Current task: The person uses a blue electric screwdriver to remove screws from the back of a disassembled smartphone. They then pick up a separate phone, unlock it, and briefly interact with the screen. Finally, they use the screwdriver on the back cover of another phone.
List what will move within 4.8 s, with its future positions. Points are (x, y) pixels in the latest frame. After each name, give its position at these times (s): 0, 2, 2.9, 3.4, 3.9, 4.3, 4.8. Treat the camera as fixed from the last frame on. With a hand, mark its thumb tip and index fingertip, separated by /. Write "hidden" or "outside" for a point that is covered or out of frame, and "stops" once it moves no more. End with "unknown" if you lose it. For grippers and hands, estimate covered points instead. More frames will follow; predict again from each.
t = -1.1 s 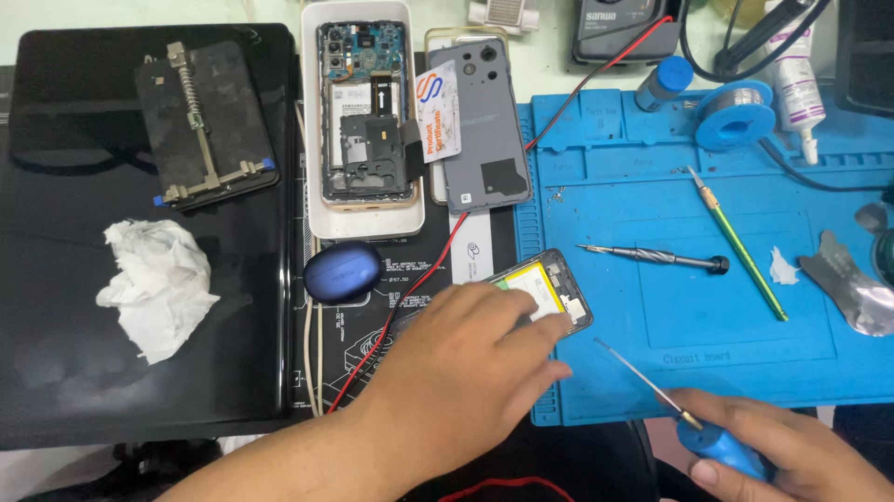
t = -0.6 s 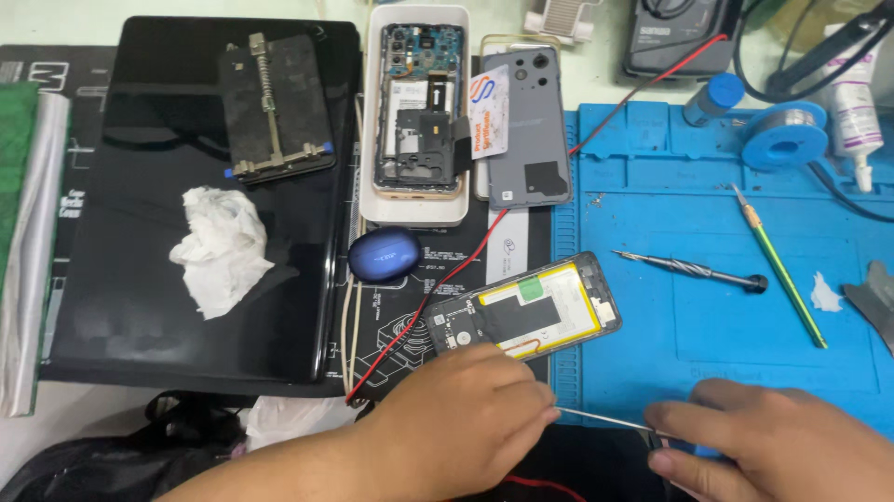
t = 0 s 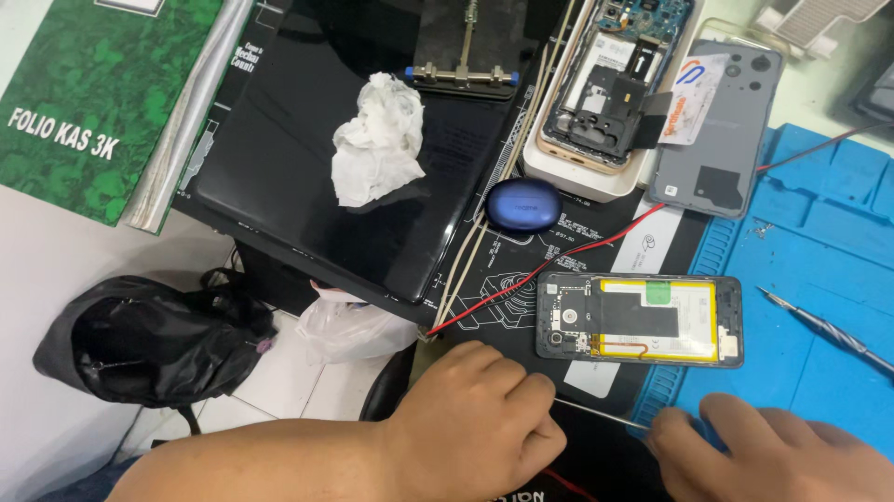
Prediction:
blue electric screwdriver: hidden hidden (748, 371) (767, 396) (746, 458) (736, 466) (736, 464)
opened smartphone with yellow-edged battery: (640, 319) (640, 319) (634, 320) (661, 333) (659, 335) (663, 332) (664, 328)
left hand: (540, 424)/(513, 426) (356, 324)/(341, 323) (475, 466)/(474, 388) (553, 349)/(548, 292) (587, 374)/(553, 290) (607, 378)/(563, 299) (609, 375)/(570, 310)
right hand: (676, 453)/(689, 429) (817, 425)/(819, 407) (698, 402)/(719, 288) (708, 426)/(744, 326) (741, 496)/(743, 414) (732, 500)/(735, 419) (730, 498)/(729, 417)

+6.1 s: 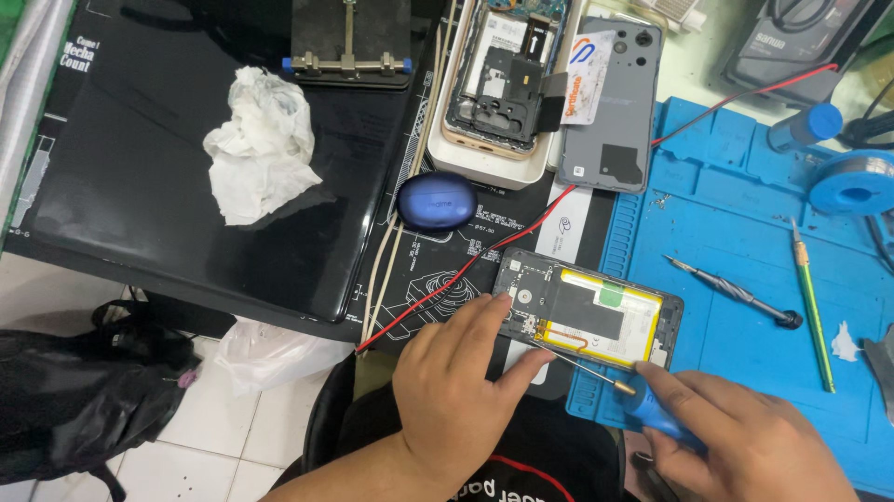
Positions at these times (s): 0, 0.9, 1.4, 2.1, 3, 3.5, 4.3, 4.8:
blue electric screwdriver: (657, 410) (694, 397) (671, 348) (684, 362) (673, 350) (704, 354) (721, 353) (707, 331)
opened smartphone with yellow-edged battery: (587, 310) (584, 312) (577, 318) (579, 328) (581, 332) (584, 331) (550, 325) (541, 316)
left hand: (547, 357)/(500, 298) (549, 372)/(490, 291) (555, 367)/(497, 260) (557, 375)/(497, 282) (563, 380)/(504, 290) (563, 382)/(507, 293) (521, 363)/(464, 279) (508, 347)/(459, 274)
right hand: (653, 447)/(647, 370) (674, 422)/(683, 350) (666, 376)/(674, 320) (682, 393)/(685, 329) (676, 383)/(677, 314) (705, 386)/(705, 319) (748, 351)/(722, 302) (732, 388)/(700, 276)

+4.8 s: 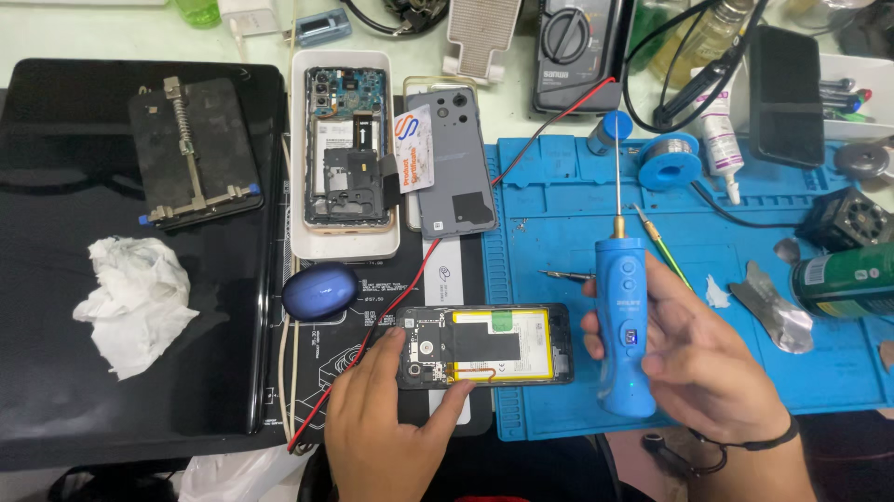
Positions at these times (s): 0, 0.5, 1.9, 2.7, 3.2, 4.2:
blue electric screwdriver: (623, 314) (631, 323) (619, 342) (606, 343) (601, 345) (701, 372)
opened smartphone with yellow-edged battery: (483, 346) (487, 346) (506, 344) (505, 346) (502, 349) (502, 359)
left hand: (464, 386)/(395, 333) (463, 386)/(398, 336) (487, 386)/(419, 333) (491, 388)/(421, 336) (487, 391)/(417, 340) (480, 403)/(411, 352)
right hand: (654, 360)/(605, 264) (639, 381)/(620, 251) (606, 376)/(595, 318) (620, 375)/(605, 320) (609, 378)/(598, 317) (698, 401)/(695, 340)

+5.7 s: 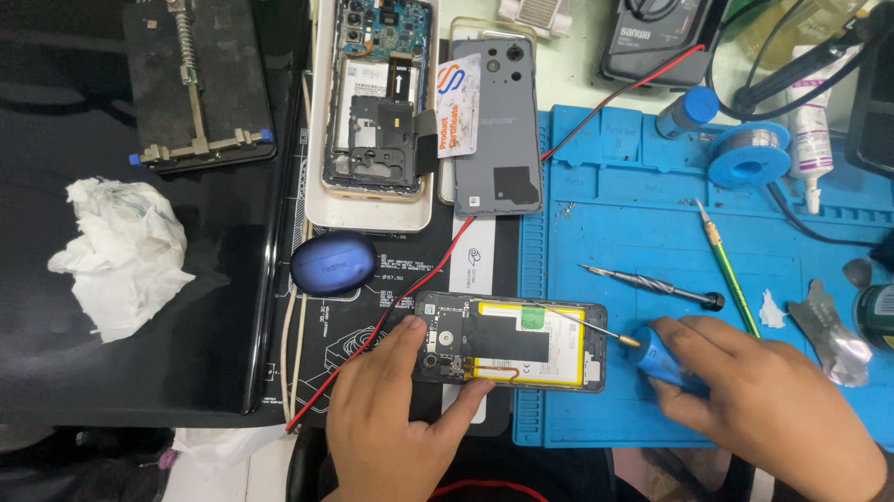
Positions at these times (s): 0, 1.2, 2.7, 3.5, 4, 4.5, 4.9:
blue electric screwdriver: (665, 361) (638, 361) (611, 350) (656, 404) (652, 420) (705, 441) (707, 441)
opened smartphone with yellow-edged battery: (508, 343) (524, 338) (526, 333) (512, 332) (505, 334) stops
left hand: (481, 383)/(413, 324) (504, 382)/(440, 321) (506, 382)/(445, 316) (416, 407)/(400, 391) (453, 415)/(421, 320) (493, 391)/(401, 295) (486, 398)/(411, 295)
right hand: (667, 397)/(665, 332) (640, 395)/(639, 326) (615, 385)/(617, 323) (642, 441)/(606, 366) (654, 449)/(619, 376) (692, 469)/(689, 400) (694, 468)/(687, 399)

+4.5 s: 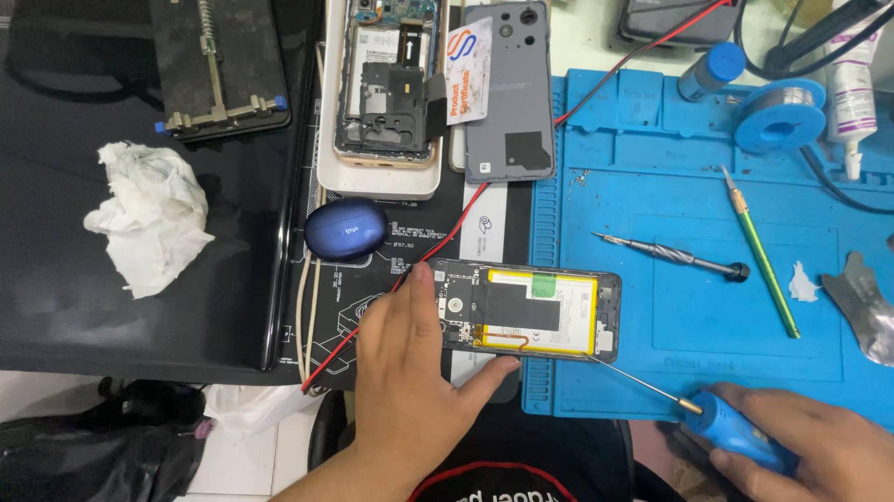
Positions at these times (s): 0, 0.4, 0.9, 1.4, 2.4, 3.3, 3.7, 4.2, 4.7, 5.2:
blue electric screwdriver: (732, 430) (735, 429) (709, 352) (710, 353) (721, 358) (641, 228) (646, 218) (686, 239) (677, 347) outside
gray phone back cover: (507, 93) (507, 93) (508, 86) (510, 111) (515, 123) (514, 123) (532, 137) (555, 159) (491, 220) (275, 278)
left hand: (508, 368)/(417, 270) (501, 374)/(426, 270) (454, 194)/(504, 89) (452, 201)/(529, 121) (456, 198)/(518, 135) (479, 281)/(470, 213) (440, 307)/(418, 255) (506, 224)/(457, 187) (535, 277)/(558, 229) (300, 319)/(336, 216)
right hand: (717, 456)/(716, 387) (719, 455)/(714, 385) (673, 354)/(673, 307) (682, 356)/(676, 310) (701, 358)/(686, 312) (593, 199)/(574, 192) (600, 185)/(579, 179) (626, 222)/(626, 178) (619, 342)/(614, 288) (811, 169)/(868, 141)

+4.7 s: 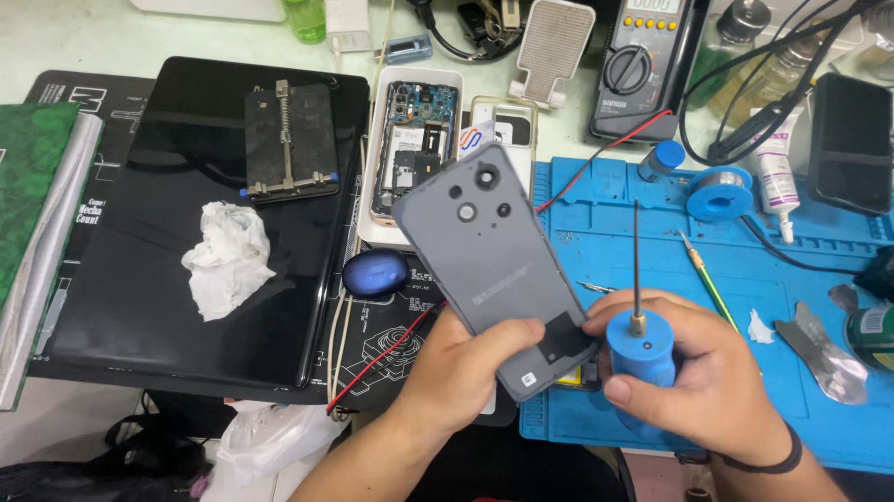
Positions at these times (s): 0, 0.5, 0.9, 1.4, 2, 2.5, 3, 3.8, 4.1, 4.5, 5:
blue electric screwdriver: (641, 365) (790, 241) (701, 177) (852, 254) (860, 254) stops
opened smartphone with yellow-edged battery: (570, 376) (570, 376) (570, 376) (570, 376) (570, 376) (520, 348) (767, 319) (733, 343) (730, 354) (705, 364) (688, 359)
gray phone back cover: (493, 272) (310, 314) (301, 327) (271, 334) (275, 344) (287, 354) (313, 350) (330, 354) (333, 354) (327, 351) (321, 349)
left hand: (532, 324)/(552, 284) (326, 355)/(360, 269) (321, 360)/(348, 279) (286, 374)/(322, 293) (290, 381)/(324, 295) (310, 390)/(335, 308) (338, 386)/(362, 306) (355, 389)/(380, 310) (358, 388)/(381, 314) (350, 385)/(377, 309) (338, 385)/(371, 312)
right hand: (612, 388)/(604, 337) (758, 236)/(800, 214) (671, 167)/(723, 156) (823, 243)/outside (853, 322)/(861, 316) (526, 401)/(513, 304) (877, 327)/(707, 268) (852, 349)/(686, 289) (854, 371)/(681, 305) (836, 393)/(647, 322) (799, 379)/(639, 311)

